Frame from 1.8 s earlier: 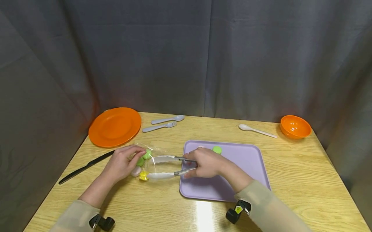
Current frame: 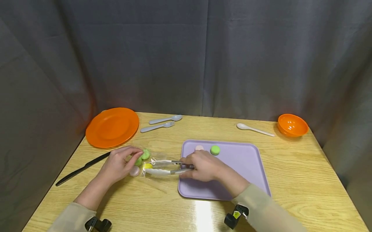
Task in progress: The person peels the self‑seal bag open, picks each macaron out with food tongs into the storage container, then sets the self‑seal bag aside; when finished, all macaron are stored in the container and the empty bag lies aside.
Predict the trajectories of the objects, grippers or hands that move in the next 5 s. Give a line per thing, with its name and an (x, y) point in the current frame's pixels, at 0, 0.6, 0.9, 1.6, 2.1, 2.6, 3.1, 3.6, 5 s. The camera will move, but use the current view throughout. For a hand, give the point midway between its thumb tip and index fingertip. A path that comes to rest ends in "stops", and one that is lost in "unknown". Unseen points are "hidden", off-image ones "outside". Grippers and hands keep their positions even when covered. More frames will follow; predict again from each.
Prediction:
white-tipped metal tongs: (171, 167) (201, 160) (218, 156) (247, 156) (254, 159) (258, 160) (256, 159) (257, 157) (197, 164)
yellow macaron: (148, 167) (177, 156) (194, 150) (224, 146) (231, 149) (235, 148) (234, 150) stops
right hand: (181, 168) (209, 161) (225, 159) (253, 158) (258, 161) (262, 164) (260, 159) (261, 161) (203, 164)

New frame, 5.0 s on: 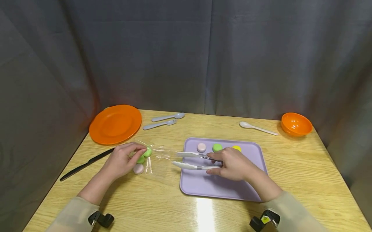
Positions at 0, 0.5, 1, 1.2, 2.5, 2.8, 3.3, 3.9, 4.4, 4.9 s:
white-tipped metal tongs: (199, 162) (179, 160) (168, 163) (168, 164) (161, 170) (161, 171) (173, 164) (208, 158) (227, 164) (227, 167)
pink macaron: (138, 169) (138, 169) (138, 169) (138, 169) (137, 173) (136, 173) (148, 166) (181, 156) (200, 161) (201, 163)
right hand: (205, 162) (187, 161) (178, 165) (177, 163) (176, 170) (176, 172) (184, 164) (216, 159) (232, 163) (233, 166)

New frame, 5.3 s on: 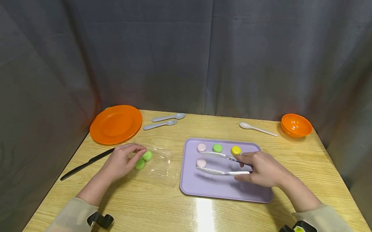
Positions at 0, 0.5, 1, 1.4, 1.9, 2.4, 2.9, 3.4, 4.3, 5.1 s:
white-tipped metal tongs: (226, 164) (198, 164) (177, 159) (167, 159) (164, 159) (170, 159) (191, 159) (215, 161) (245, 171) (230, 162)
green macaron: (147, 155) (147, 155) (147, 155) (147, 155) (146, 153) (150, 153) (167, 155) (190, 155) (219, 164) (219, 164)
right hand: (231, 164) (205, 164) (186, 161) (177, 162) (176, 165) (182, 164) (199, 161) (223, 162) (250, 171) (236, 164)

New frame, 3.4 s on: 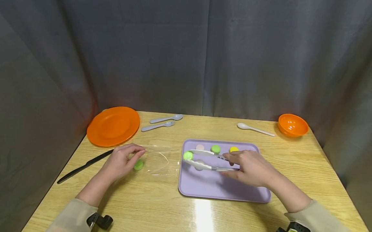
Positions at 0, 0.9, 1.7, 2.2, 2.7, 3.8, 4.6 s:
white-tipped metal tongs: (213, 162) (243, 171) (228, 163) (199, 161) (178, 162) (160, 167) (166, 161)
green macaron: (188, 156) (217, 165) stops
green macaron: (138, 165) (138, 165) (138, 165) (138, 165) (138, 165) (138, 165) (143, 159)
right hand: (220, 163) (248, 171) (234, 164) (207, 161) (187, 162) (173, 168) (176, 161)

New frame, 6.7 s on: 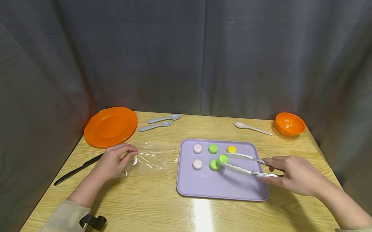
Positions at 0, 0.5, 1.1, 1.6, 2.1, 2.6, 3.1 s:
white-tipped metal tongs: (252, 166) (263, 171) (263, 170) (265, 169) (278, 160) (293, 163) (295, 166)
green macaron: (223, 160) (235, 166) stops
left hand: (141, 151) (141, 152) (142, 152) (142, 152) (143, 153) (148, 159) (149, 160)
right hand: (257, 168) (268, 173) (268, 171) (269, 170) (279, 167) (293, 173) (295, 171)

